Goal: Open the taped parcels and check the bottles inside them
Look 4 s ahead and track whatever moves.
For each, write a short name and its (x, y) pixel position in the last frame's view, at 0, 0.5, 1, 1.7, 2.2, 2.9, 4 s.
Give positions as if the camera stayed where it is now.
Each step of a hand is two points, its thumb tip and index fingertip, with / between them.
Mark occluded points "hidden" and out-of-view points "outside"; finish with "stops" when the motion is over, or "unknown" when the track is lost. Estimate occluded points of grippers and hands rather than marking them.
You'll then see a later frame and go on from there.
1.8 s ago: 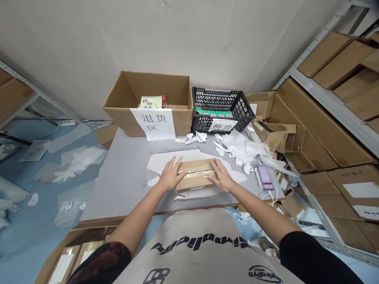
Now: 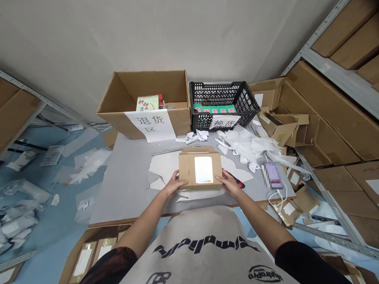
left hand: (188, 180)/(183, 170) (193, 188)/(189, 173) (180, 186)/(182, 175) (187, 191)/(192, 193) (195, 197)/(203, 181) (191, 192)/(193, 161) (192, 190)/(193, 166)

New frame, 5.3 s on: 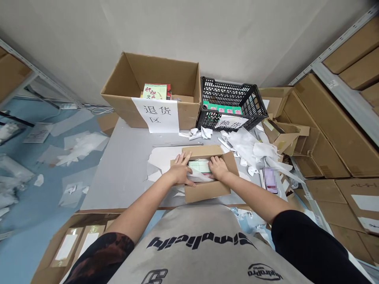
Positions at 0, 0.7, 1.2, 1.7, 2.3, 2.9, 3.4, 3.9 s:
green and white product box: (200, 166) (199, 169) (203, 168) (210, 170) (201, 158) (198, 162) (180, 172) (165, 176)
white foam wrapping sheet: (201, 177) (200, 180) (200, 180) (205, 177) (211, 175) hidden hidden hidden
left hand: (195, 188)/(192, 175) (194, 188)/(189, 178) (196, 186)/(195, 163) (207, 179)/(209, 162) (199, 168)/(195, 153) (202, 176)/(197, 155) (182, 172)/(175, 157) (170, 176)/(166, 166)
right hand: (211, 177)/(209, 165) (207, 176)/(207, 164) (218, 174)/(213, 162) (213, 179)/(209, 161) (222, 167)/(217, 163) (198, 182)/(204, 157) (187, 189)/(188, 163) (181, 196)/(184, 179)

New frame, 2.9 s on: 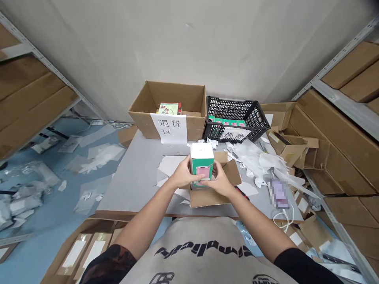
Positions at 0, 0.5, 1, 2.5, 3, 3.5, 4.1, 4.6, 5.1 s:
green and white product box: (202, 164) (186, 169) (175, 171) (168, 180) (164, 190) (158, 192) (156, 185) stops
pink bottle with silver lid: hidden hidden hidden (184, 178) (173, 185) (176, 183) (179, 180) (185, 170) (197, 171)
left hand: (205, 176)/(201, 159) (188, 173)/(183, 160) (178, 176)/(175, 165) (174, 185)/(167, 173) (163, 196)/(159, 183) (157, 200)/(154, 187) (178, 184)/(183, 172) (186, 171)/(186, 168) (190, 173)/(191, 169)
right hand: (202, 183)/(208, 161) (191, 182)/(192, 160) (186, 189)/(189, 174) (187, 187)/(187, 179) (172, 198)/(169, 183) unknown

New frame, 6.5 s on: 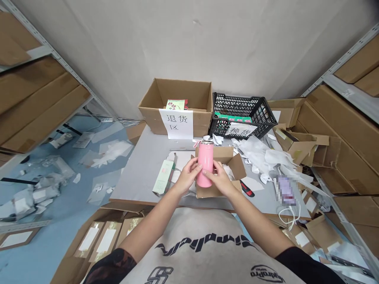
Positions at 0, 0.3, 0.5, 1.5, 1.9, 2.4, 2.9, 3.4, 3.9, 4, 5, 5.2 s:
pink bottle with silver lid: (205, 163) (206, 163) (204, 164) (202, 162) (208, 167) (205, 168) (205, 168) (202, 171) (199, 165) (199, 165) (202, 168) (202, 169)
left hand: (203, 165)/(203, 159) (200, 164)/(200, 158) (202, 165)/(200, 156) (200, 166)/(198, 153) (205, 172)/(202, 163) (207, 172)/(202, 162) (204, 170)/(201, 162) (202, 170)/(201, 162) (200, 170)/(198, 160) (200, 170)/(197, 159) (166, 167)/(163, 165) (173, 170)/(164, 163)
right hand: (204, 172)/(206, 161) (207, 172)/(210, 162) (206, 172)/(206, 162) (205, 170)/(204, 162) (209, 168)/(210, 158) (208, 167)/(208, 160) (213, 161)/(210, 159) (203, 166)/(204, 159) (207, 158)/(205, 156) (206, 157)/(206, 156) (205, 162)/(205, 160) (204, 163)/(203, 159)

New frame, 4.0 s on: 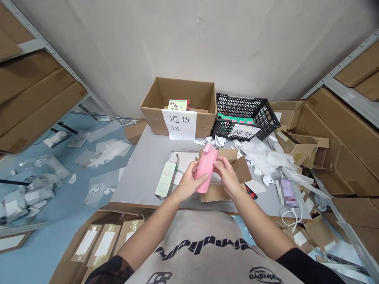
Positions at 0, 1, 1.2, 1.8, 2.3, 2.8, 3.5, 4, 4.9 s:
green and white product box: (166, 178) (168, 178) (168, 177) (177, 181) (173, 178) (170, 185) (168, 187) (170, 184) (170, 183)
pink bottle with silver lid: (206, 169) (210, 172) (210, 173) (209, 176) (198, 182) (183, 176) (181, 164) (180, 163) (184, 162)
left hand: (208, 175)/(204, 163) (169, 169)/(166, 168) (176, 173)/(166, 165) (180, 177)/(170, 168) (180, 186)/(165, 179) (180, 193)/(162, 184) (168, 189)/(168, 186) (171, 188)/(164, 183) (177, 185)/(165, 174)
right hand: (215, 162)/(214, 160) (214, 166)/(212, 164) (212, 167)/(210, 163) (210, 173)/(210, 165) (199, 184)/(204, 170) (184, 176)/(191, 166) (182, 165)/(188, 156) (180, 162)/(187, 154) (184, 163)/(190, 154)

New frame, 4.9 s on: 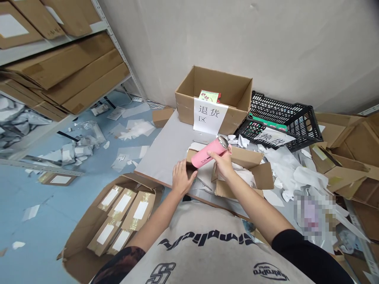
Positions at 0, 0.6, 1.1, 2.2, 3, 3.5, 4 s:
pink bottle with silver lid: (209, 152) (195, 164) (188, 164) (191, 172) (192, 172) hidden hidden
right hand: (210, 152)/(217, 146) (193, 175)/(196, 160) (196, 170)/(200, 155) (201, 170)/(195, 165) (200, 161)/(194, 154) (191, 177)/(187, 169) (192, 180)/(187, 176)

